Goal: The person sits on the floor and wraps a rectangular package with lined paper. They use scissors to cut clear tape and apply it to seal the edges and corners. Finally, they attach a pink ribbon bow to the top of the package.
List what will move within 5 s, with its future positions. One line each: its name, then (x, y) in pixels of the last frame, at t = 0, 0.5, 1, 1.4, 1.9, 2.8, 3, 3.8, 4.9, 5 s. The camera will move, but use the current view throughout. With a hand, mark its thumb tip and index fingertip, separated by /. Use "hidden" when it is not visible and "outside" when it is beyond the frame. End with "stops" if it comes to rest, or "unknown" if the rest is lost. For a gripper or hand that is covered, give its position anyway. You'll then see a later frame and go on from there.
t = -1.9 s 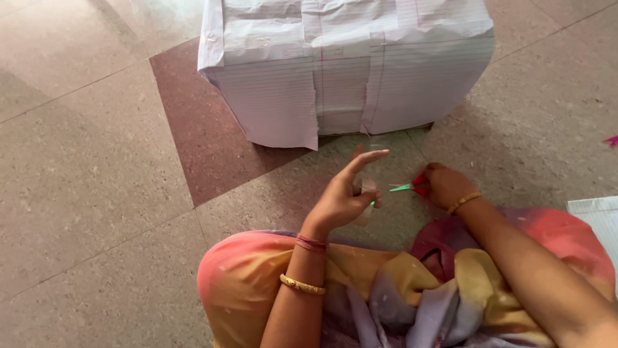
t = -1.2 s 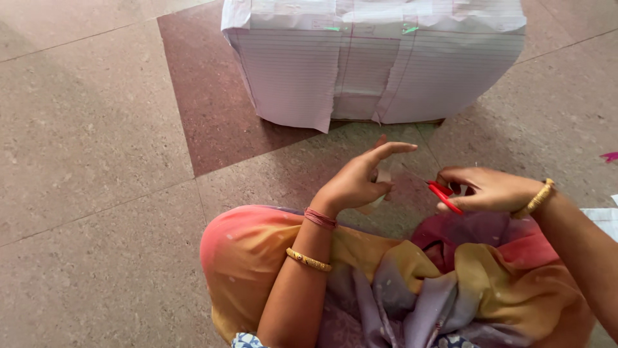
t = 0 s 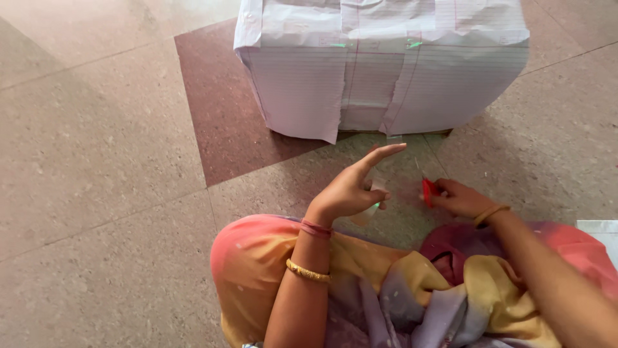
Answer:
roll of clear tape: (370, 203) (327, 186) (321, 193) (309, 201) (292, 185) (294, 176) stops
piece of clear tape: (394, 142) (349, 125) (353, 129) (350, 135) (338, 126) (342, 125) (346, 124) (343, 132) (343, 122) (343, 122)
left hand: (388, 197)/(404, 144) (346, 176)/(359, 119) (337, 185)/(357, 135) (328, 192)/(350, 141) (312, 165)/(316, 117) (313, 160)/(322, 118) (314, 159)/(323, 117) (315, 159)/(321, 108) (313, 157)/(321, 116) (313, 158)/(321, 117)
right hand: (424, 198)/(428, 196) (428, 198)/(431, 193) (370, 141)/(366, 123) (365, 141)/(362, 137) (342, 127)/(343, 123) (341, 122)/(347, 122) (340, 120)/(360, 122) (342, 137)/(348, 134) (332, 118)/(351, 118) (333, 118)/(351, 118)

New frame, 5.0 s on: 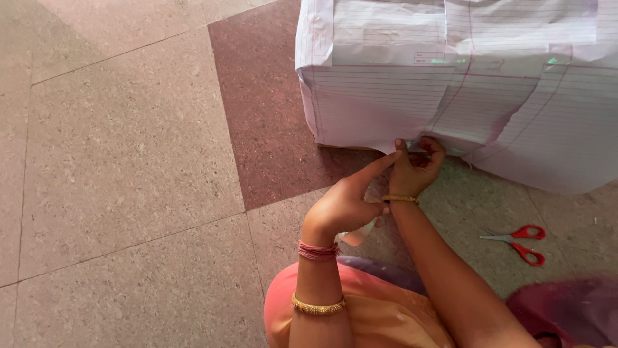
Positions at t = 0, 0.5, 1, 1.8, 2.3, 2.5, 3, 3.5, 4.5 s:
roll of clear tape: (358, 231) (362, 235) (362, 235) (358, 239) (386, 213) (388, 209) (384, 208) (384, 210) (421, 219)
left hand: (382, 211)/(395, 155) (396, 213)/(410, 154) (384, 217)/(402, 157) (378, 220)/(397, 162) (402, 197)/(419, 147) (406, 191)/(420, 141) (390, 192)/(409, 140) (390, 193)/(409, 141) (427, 224)/(450, 164)
right hand: (398, 140)/(422, 141) (416, 149)/(421, 150) (408, 146)/(423, 149) (417, 142)/(425, 144) (428, 148)/(426, 141) (426, 150)/(424, 141) (415, 153)/(418, 140) (429, 155)/(418, 154) (484, 238)/(476, 221)

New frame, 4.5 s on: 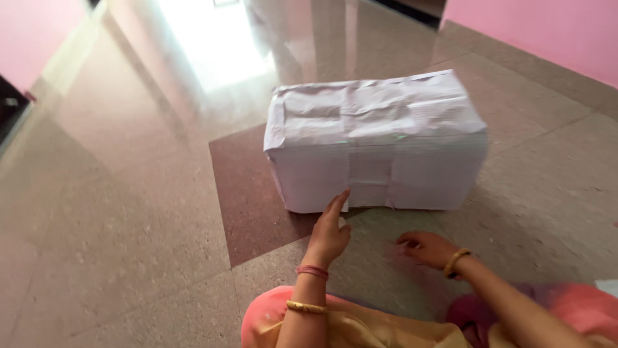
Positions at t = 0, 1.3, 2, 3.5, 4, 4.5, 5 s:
roll of clear tape: (342, 223) (451, 247) (448, 261) (446, 243) (477, 223) (423, 228) (407, 226)
left hand: (348, 228)/(348, 188) (457, 254)/(465, 216) (453, 268)/(446, 215) (467, 256)/(479, 232) (507, 266)/(461, 205) (446, 265)/(440, 256) (431, 264)/(426, 252)
right hand: (405, 251)/(401, 243) (445, 241)/(442, 232) (460, 233)/(459, 231) (461, 242)/(460, 237) (496, 238)/(502, 194) (448, 256)/(453, 215) (439, 256)/(443, 213)

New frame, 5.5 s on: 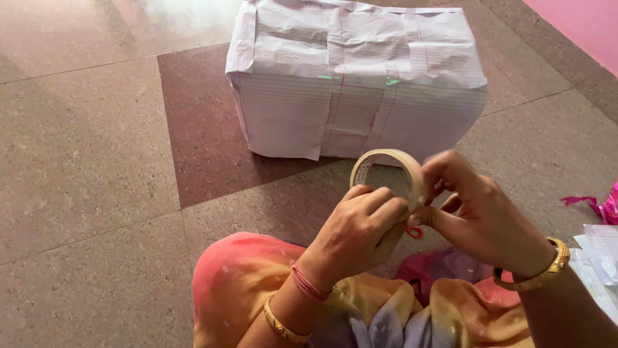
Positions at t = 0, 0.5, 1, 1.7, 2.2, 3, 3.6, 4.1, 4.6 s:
roll of clear tape: (388, 185) (384, 180) (386, 180) (386, 179) (385, 171) (388, 177) (396, 175) stops
left hand: (407, 224)/(402, 214) (401, 218)/(397, 212) (404, 216)/(401, 210) (403, 214)/(403, 203) (406, 201)/(400, 199) (403, 202)/(396, 194) (410, 208)/(403, 201) (405, 206)/(397, 200) (404, 208)/(399, 200)
right hand: (410, 211)/(423, 181) (410, 213)/(424, 168) (405, 216)/(417, 184) (407, 213)/(420, 171) (411, 183)/(417, 146) (437, 169)/(437, 168) (421, 176)/(430, 161) (416, 174)/(426, 163) (419, 174)/(431, 145)

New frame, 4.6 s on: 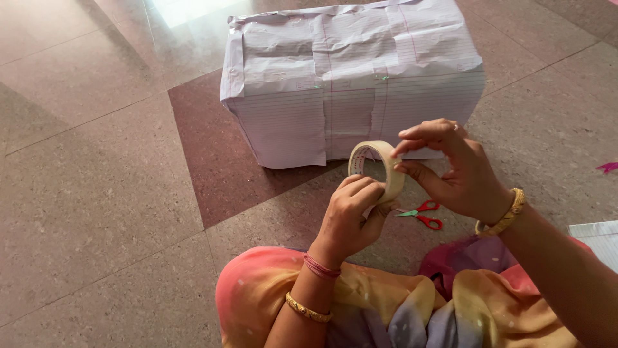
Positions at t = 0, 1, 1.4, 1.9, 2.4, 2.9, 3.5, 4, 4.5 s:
roll of clear tape: (376, 171) (371, 178) (372, 183) (381, 192) (390, 181) (390, 173) (391, 169) stops
piece of clear tape: hidden hidden (398, 161) (449, 134) (487, 86) (456, 58) (453, 62) hidden hidden
left hand: (393, 203)/(386, 196) (400, 188)/(363, 149) (398, 188)/(389, 173) (403, 192)/(398, 171) (412, 179)/(403, 156) (409, 167)/(397, 149) (411, 164)/(398, 145) stops
right hand: (402, 168)/(407, 138) (405, 175)/(411, 167) (410, 171)/(413, 164) (461, 137)/(466, 109) (496, 86)/(508, 74) (464, 54)/(471, 37) (455, 63)/(462, 42) (456, 61)/(451, 47) (457, 58)/(461, 48)

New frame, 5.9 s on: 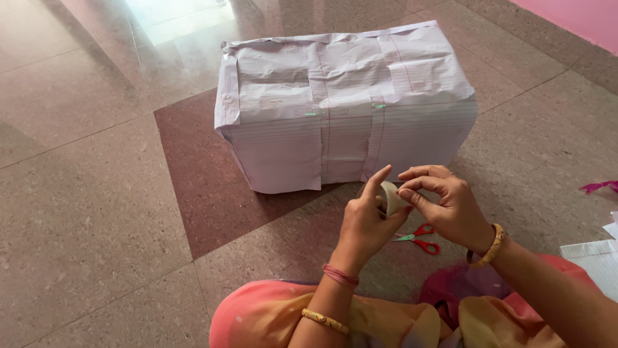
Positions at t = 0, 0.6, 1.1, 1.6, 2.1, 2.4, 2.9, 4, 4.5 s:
red-handled scissors: (416, 238) (416, 238) (416, 238) (416, 238) (416, 238) (416, 238) (418, 246) (434, 233) (426, 237)
roll of clear tape: (390, 200) (410, 217) (414, 223) (413, 237) (409, 240) (408, 240) (393, 229) (381, 247) (379, 252)
left hand: (410, 209)/(387, 164) (420, 236)/(415, 187) (414, 230)/(405, 172) (417, 248)/(425, 191) (413, 255)/(423, 196) (410, 252)/(419, 194) (397, 238)/(397, 182) (385, 262)/(403, 198) (378, 267)/(400, 201)
right hand: (404, 194)/(402, 190) (427, 173)/(420, 175) (432, 183)/(432, 183) (426, 191)/(429, 188) (427, 176)/(417, 186) (426, 208)/(420, 205) (427, 248)/(427, 242) (446, 260)/(451, 243) (442, 257)/(454, 249)

